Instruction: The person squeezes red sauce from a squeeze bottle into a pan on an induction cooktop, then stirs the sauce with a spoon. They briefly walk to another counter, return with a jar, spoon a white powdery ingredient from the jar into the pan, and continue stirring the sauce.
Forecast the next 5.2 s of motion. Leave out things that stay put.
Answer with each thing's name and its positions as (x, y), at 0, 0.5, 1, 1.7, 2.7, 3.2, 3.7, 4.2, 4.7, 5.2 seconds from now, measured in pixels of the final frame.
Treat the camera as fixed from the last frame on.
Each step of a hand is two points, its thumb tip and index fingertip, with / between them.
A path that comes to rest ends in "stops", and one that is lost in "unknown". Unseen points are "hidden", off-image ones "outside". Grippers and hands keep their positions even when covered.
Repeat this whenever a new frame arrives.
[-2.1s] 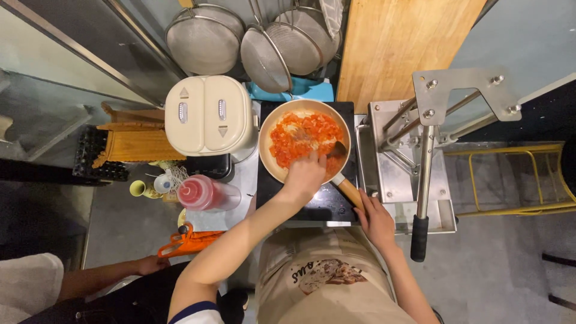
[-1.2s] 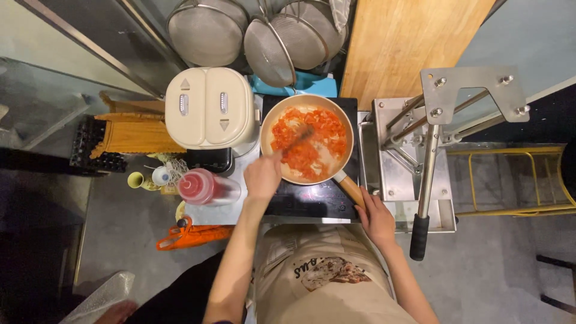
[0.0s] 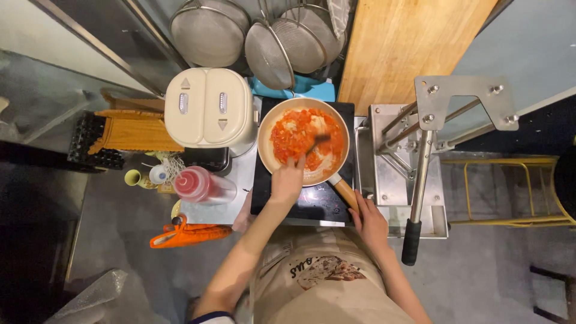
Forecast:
dark wooden spoon: (311, 148) (283, 152) (309, 168) hidden hidden hidden hidden hidden hidden hidden
left hand: (296, 171)/(300, 155) (283, 186)/(279, 169) (306, 206)/(292, 189) outside outside outside outside outside outside outside
right hand: (351, 211)/(357, 190) (354, 211)/(360, 190) (333, 226)/(328, 204) outside outside outside outside outside outside outside

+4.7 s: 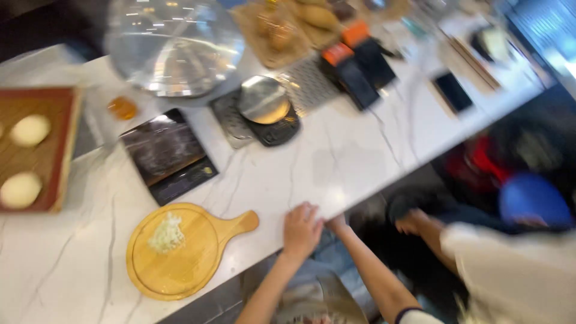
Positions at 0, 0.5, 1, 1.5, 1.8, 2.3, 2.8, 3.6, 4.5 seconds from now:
clear plastic jar of white powder: hidden hidden hidden hidden hidden (349, 234) outside outside hidden
green jar lid: hidden hidden hidden hidden hidden (349, 232) outside outside hidden
left hand: (322, 221)/(315, 208) (326, 219)/(323, 199) (322, 216)/(329, 204) (322, 210)/(329, 198) (323, 211)/(331, 200) (340, 263)/(346, 254) outside unknown
right hand: (319, 216)/(320, 202) (319, 202)/(320, 191) (314, 172)/(316, 160) (293, 149)/(301, 134) (294, 172)/(304, 158) (335, 240)/(360, 221) outside outside outside

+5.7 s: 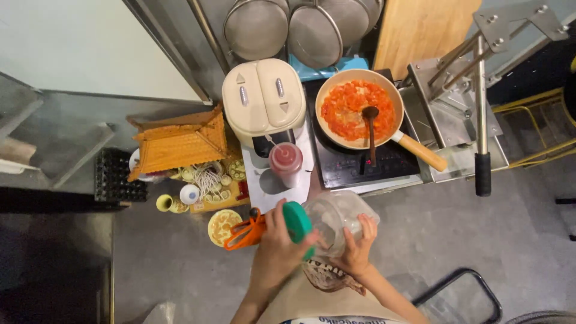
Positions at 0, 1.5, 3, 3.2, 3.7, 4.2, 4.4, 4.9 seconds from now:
clear plastic jar of white powder: (342, 221) (399, 182) (450, 131) (451, 129) (449, 130) (447, 129) (447, 130) (441, 129)
green jar lid: (299, 229) (269, 191) stops
small metal spoon: hidden hidden (353, 92) (351, 91) (345, 85) (346, 84) (347, 84) (384, 97)
left hand: (316, 237)/(297, 204) (403, 214)/(402, 197) (330, 92)/(336, 99) (328, 90)/(334, 98) (322, 84)/(329, 93) (323, 81)/(329, 91) (324, 82)/(330, 91) (350, 88)/(360, 96)
right hand: (326, 248)/(349, 227) (399, 218)/(416, 172) (431, 154)/(487, 113) (431, 153)/(488, 111) (430, 155)/(487, 113) (428, 153)/(486, 111) (427, 154)/(484, 112) (422, 153)/(477, 111)

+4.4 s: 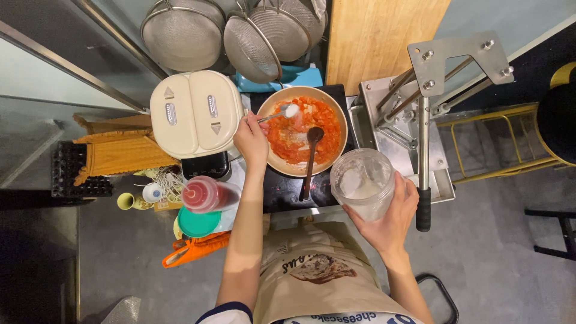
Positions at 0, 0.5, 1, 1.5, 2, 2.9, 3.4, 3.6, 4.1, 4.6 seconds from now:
clear plastic jar of white powder: (364, 184) (358, 182) (371, 210) (301, 241) (264, 239) (253, 252) (269, 244) (283, 266) (281, 260) (263, 235)
green jar lid: (199, 221) (199, 221) (199, 221) (203, 210) (188, 210) (198, 264) (236, 254) (251, 274) (273, 233) (257, 207)
small metal spoon: (278, 114) (307, 138) (356, 208) (291, 237) (252, 238) hidden hidden hidden hidden hidden
left hand: (251, 112)/(261, 120) (269, 127)/(282, 135) (292, 230)/(298, 220) (219, 224)/(189, 188) (220, 226)/(196, 192) (184, 323)/(163, 252) (262, 287)/(232, 235) (261, 305)/(262, 258) (167, 187)/(162, 172) (188, 193)/(187, 186)
right hand: (346, 205)/(398, 173) (341, 204)/(391, 170) (347, 229)/(399, 203) (298, 252)/(335, 215) (258, 260)/(279, 216) (248, 273)/(262, 239) (261, 267)/(261, 240) (276, 291)/(267, 228) (297, 271)/(281, 206) (270, 247)/(272, 187)

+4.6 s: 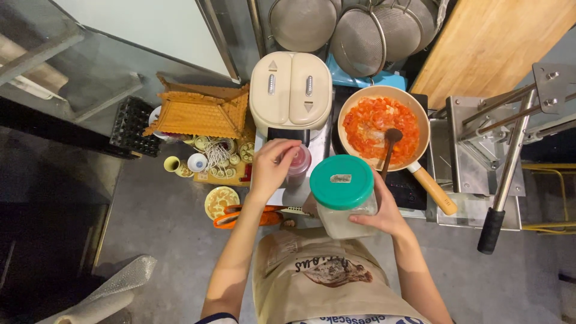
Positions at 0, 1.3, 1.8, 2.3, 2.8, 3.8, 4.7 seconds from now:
red sauce squeeze bottle: (297, 162) (298, 162) outside outside outside outside hidden
clear plastic jar of white powder: (346, 209) (281, 230) outside outside outside hidden hidden
green jar lid: (341, 182) (253, 224) outside outside outside hidden hidden
left hand: (296, 150)/(297, 142) (262, 256)/(274, 200) outside outside outside unknown
right hand: (351, 220)/(363, 167) (282, 179)/(308, 145) outside outside outside unknown

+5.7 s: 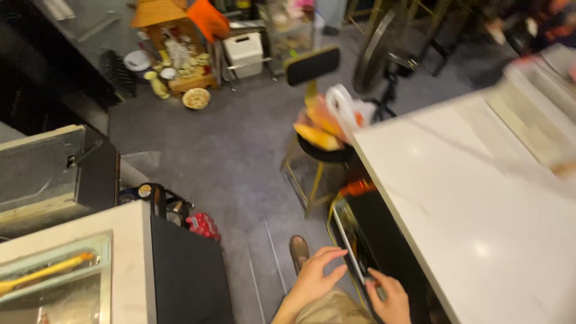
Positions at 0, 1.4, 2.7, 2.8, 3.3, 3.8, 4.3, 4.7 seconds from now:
left hand: (345, 267)/(345, 250) outside outside outside outside outside outside outside
right hand: (370, 280)/(373, 267) (293, 4)/(295, 2) outside stops

